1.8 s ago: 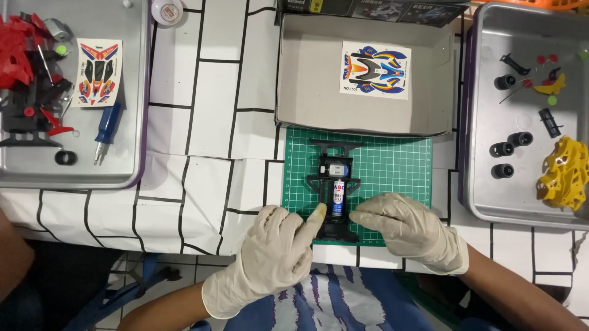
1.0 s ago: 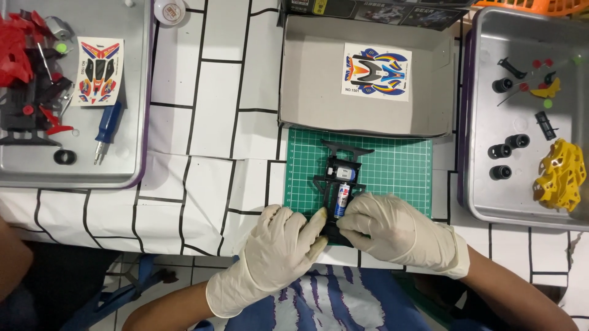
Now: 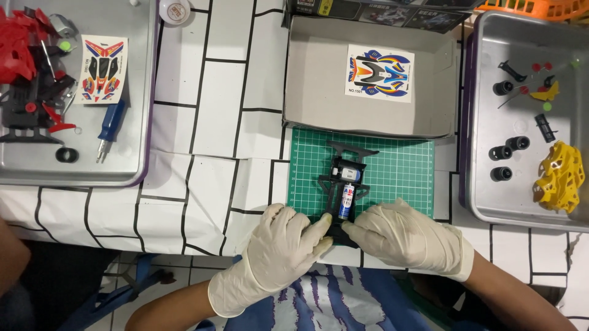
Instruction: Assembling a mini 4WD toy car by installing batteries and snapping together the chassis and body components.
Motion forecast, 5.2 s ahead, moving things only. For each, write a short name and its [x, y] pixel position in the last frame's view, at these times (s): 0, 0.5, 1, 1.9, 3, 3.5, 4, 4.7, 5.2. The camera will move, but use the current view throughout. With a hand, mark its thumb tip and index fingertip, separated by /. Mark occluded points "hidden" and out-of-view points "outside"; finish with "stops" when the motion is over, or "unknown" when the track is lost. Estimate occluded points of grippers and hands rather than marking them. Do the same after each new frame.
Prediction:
left hand: [330, 231]/[327, 217] [333, 238]/[330, 215] [331, 230]/[337, 220] [346, 231]/[334, 220] [336, 234]/[310, 227] [336, 237]/[315, 221] [340, 237]/[315, 219] [341, 237]/[315, 219] [319, 224]/[318, 209]
right hand: [361, 219]/[346, 217] [364, 226]/[346, 225] [362, 226]/[346, 229] [354, 229]/[352, 223] [351, 235]/[337, 218] [346, 233]/[347, 221] [368, 232]/[351, 221] [418, 242]/[396, 222] [408, 224]/[393, 210]

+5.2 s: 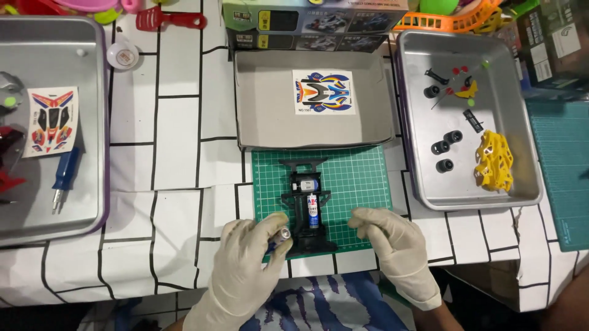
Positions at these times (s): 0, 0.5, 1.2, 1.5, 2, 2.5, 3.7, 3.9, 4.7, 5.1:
blue and white AA battery: [280, 238] [276, 220] [274, 216] [272, 226] hidden hidden hidden hidden hidden hidden
thin metal axle rod: [439, 100] hidden hidden hidden [317, 233] [323, 232] [325, 232] [324, 232] [320, 236] [317, 235]
left hand: [288, 238]/[283, 224] [270, 221]/[276, 207] [274, 216]/[278, 206] [268, 231]/[277, 217] [313, 251]/[288, 215] [314, 248]/[290, 216] [315, 252]/[290, 224] [316, 252]/[290, 225] [316, 251]/[290, 233] [315, 247]/[290, 234]
right hand: [369, 224]/[354, 214] [453, 149]/[447, 171] [457, 92]/[448, 95] [470, 90]/[466, 92] [348, 226]/[347, 237] [357, 233]/[356, 242] [356, 227]/[348, 238] [350, 228]/[347, 238] [347, 236]/[339, 238] [351, 239]/[335, 232]

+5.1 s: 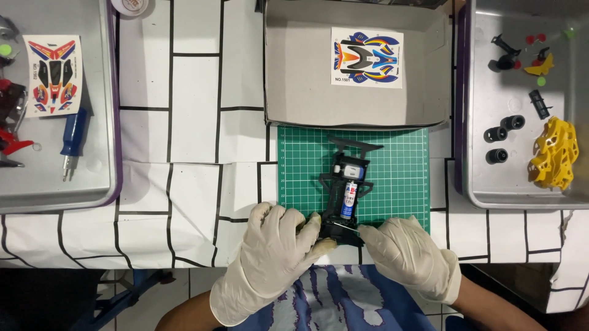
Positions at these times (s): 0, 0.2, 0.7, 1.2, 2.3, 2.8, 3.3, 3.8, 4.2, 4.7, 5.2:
blue and white AA battery: hidden hidden hidden hidden hidden hidden hidden hidden [322, 221] [317, 220] [343, 222]
thin metal axle rod: [345, 227] [348, 225] [351, 224] [351, 222] hidden hidden [383, 230] [397, 213] hidden hidden hidden
left hand: [339, 237]/[313, 220] [338, 235]/[311, 221] [341, 236]/[314, 222] [338, 235]/[314, 224] [333, 236]/[308, 228] [325, 223]/[321, 219] [296, 229]/[313, 229] [297, 211]/[316, 219] [314, 221]/[318, 215] [320, 218]/[320, 213] [331, 199]/[327, 221]
right hand: [379, 230]/[366, 225] [381, 229]/[369, 226] [396, 223]/[376, 231] [393, 219]/[372, 228] [347, 205]/[349, 214] [417, 194]/[407, 205] [413, 216]/[403, 215] [423, 205]/[418, 209] [493, 160]/[483, 157] [483, 140]/[486, 134] [355, 220]/[356, 213]

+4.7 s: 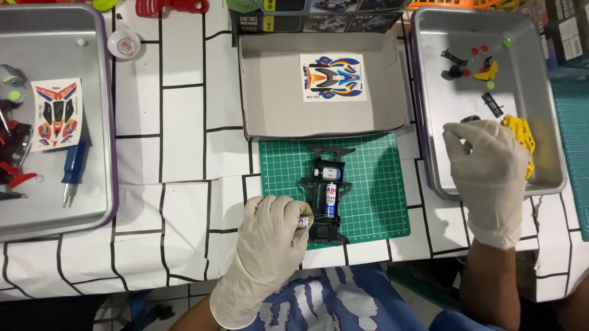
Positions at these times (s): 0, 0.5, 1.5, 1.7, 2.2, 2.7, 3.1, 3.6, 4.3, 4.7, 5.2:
blue and white AA battery: [302, 222] [324, 213] [314, 215] [312, 215] [310, 214] [312, 214] [312, 217] [311, 215] [308, 204] [327, 241] [323, 185]
left hand: [305, 221]/[303, 216] [311, 201]/[309, 222] [310, 223]/[320, 224] [315, 215]/[318, 220] [319, 214]/[316, 223] [321, 217]/[319, 221] [323, 219]/[319, 223] [321, 219]/[318, 226] [323, 222]/[318, 189] [328, 262]/[328, 216] [326, 241]/[306, 208]
right hand: [441, 138]/[444, 132] [338, 221]/[337, 213] [340, 211]/[337, 212] [340, 214]/[336, 218] [345, 214]/[340, 213] [357, 220]/[339, 213] [358, 223]/[341, 218] [358, 225]/[338, 215] [371, 212]/[350, 212] [340, 261]/[335, 240] [346, 200]/[348, 199]

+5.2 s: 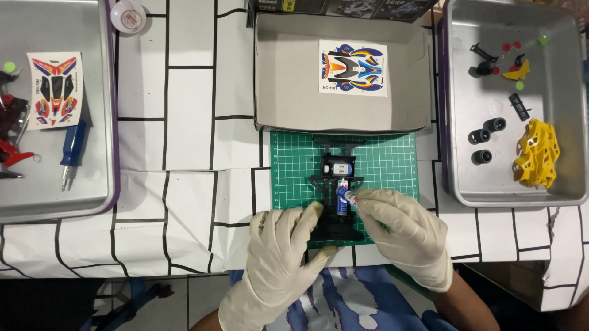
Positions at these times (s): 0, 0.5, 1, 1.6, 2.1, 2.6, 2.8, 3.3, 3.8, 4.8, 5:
black toy car chassis: [338, 191] [337, 194] [336, 196] [323, 212] [320, 213] [341, 203] [337, 196] stops
blue and white AA battery: [341, 200] [341, 200] [341, 200] [341, 200] [341, 200] [341, 200] [341, 200] [334, 192] [333, 194] stops
blue and white AA battery: [347, 195] [323, 195] [339, 207] [359, 222] [359, 222] [359, 222] [359, 222] [350, 191] stops
left hand: [334, 243]/[316, 208] [334, 239]/[315, 220] [322, 196]/[343, 183] [338, 230]/[313, 189] [341, 212]/[320, 197] [339, 198]/[336, 182] [339, 192]/[329, 184] [325, 174]/[320, 193] [332, 173]/[318, 198] [322, 179]/[324, 188] [323, 179]/[324, 188]
right hand: [359, 202]/[363, 202] [350, 217]/[329, 211] [320, 257]/[341, 235] [376, 206]/[384, 191] [373, 204]/[368, 194] [384, 161]/[380, 145] [377, 176]/[381, 165] [340, 191]/[352, 173] [339, 196]/[346, 174] [341, 194]/[342, 178] [340, 194]/[341, 177]

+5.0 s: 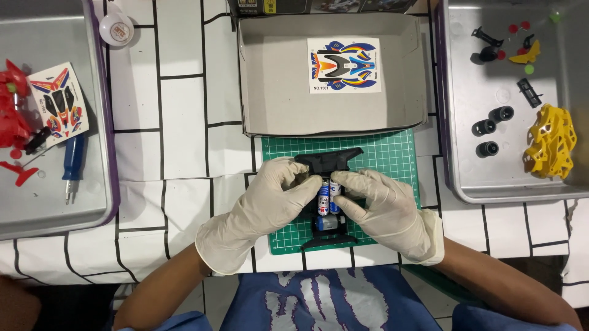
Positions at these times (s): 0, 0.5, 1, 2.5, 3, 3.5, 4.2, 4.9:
blue and white AA battery: [323, 198] [323, 199] [322, 199] [322, 202] [321, 203] [300, 227] [370, 221] hidden
blue and white AA battery: [334, 196] [334, 197] [333, 197] [333, 199] [334, 199] [352, 207] [388, 222] [242, 214]
left hand: [318, 179]/[319, 188] [319, 179]/[320, 186] [320, 180]/[319, 188] [319, 181]/[318, 189] [319, 177]/[322, 185] [318, 173]/[315, 196] [326, 178]/[308, 199] [245, 221]/[252, 200]
right hand: [336, 194]/[336, 176] [336, 195]/[337, 177] [337, 194]/[336, 176] [337, 195]/[337, 176] [337, 194]/[342, 174] [328, 189]/[321, 179] [372, 189]/[369, 175] [389, 219]/[375, 192]

